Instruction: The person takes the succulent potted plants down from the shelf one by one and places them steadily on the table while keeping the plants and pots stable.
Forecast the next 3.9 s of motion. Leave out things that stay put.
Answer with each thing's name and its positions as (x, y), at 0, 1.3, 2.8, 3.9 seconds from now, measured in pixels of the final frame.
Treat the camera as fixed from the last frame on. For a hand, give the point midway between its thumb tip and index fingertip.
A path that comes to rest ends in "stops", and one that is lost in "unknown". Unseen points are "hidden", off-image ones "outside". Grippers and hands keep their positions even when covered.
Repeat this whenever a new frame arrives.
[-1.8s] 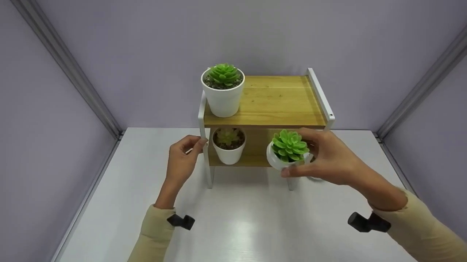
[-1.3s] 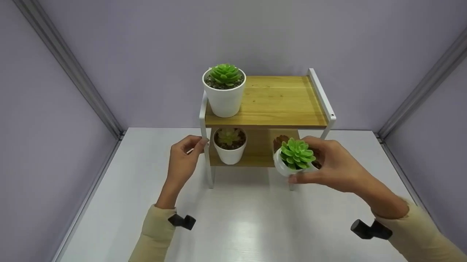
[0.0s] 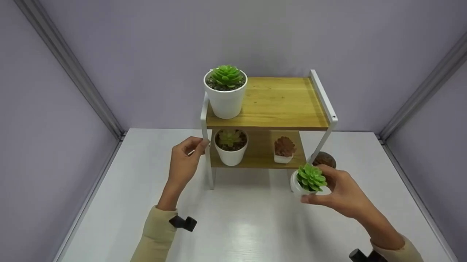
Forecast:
green succulent in small round white pot: (309, 180) (340, 180) (355, 176) (351, 174)
right hand: (301, 183) (332, 179) (349, 175) (346, 174)

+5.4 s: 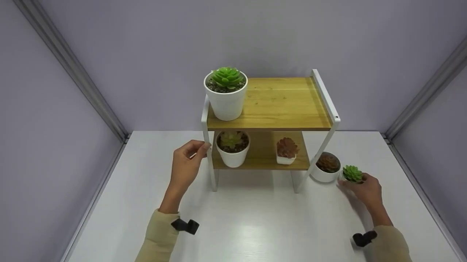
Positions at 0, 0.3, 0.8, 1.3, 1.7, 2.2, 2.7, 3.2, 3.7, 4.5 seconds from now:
left hand: (211, 145) (211, 145) (211, 145) (211, 145) (211, 145) (211, 145) (211, 146) (211, 145) (211, 145) (203, 135)
right hand: (348, 177) (348, 177) (349, 176) (350, 176) (353, 176) (354, 176) (356, 176) (354, 175) (348, 171) (337, 163)

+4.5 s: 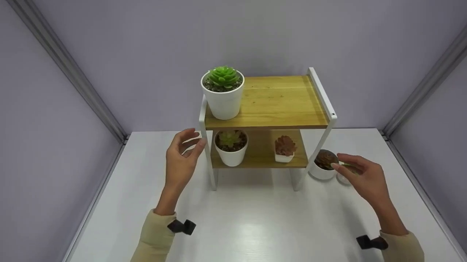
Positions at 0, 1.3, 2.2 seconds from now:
left hand: (201, 134) (193, 112) (215, 88)
right hand: (335, 160) (328, 147) (321, 143)

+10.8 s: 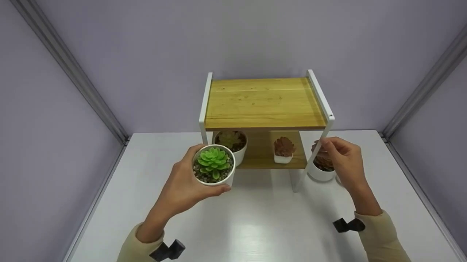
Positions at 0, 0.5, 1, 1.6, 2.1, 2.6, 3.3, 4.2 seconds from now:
green succulent in tall white pot with pebbles: (215, 166) (206, 169) (202, 173) (196, 175) (188, 172) (183, 169) (183, 164) (185, 158)
left hand: (221, 164) (215, 167) (209, 171) (203, 173) (195, 171) (188, 167) (189, 161) (191, 155)

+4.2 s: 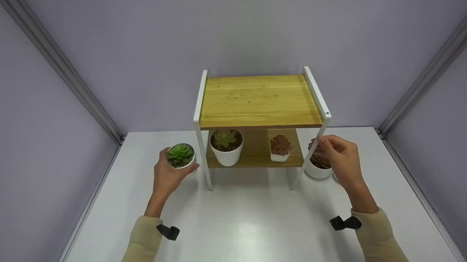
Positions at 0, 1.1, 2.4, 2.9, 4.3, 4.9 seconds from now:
green succulent in tall white pot with pebbles: (181, 157) (181, 160) (185, 165) stops

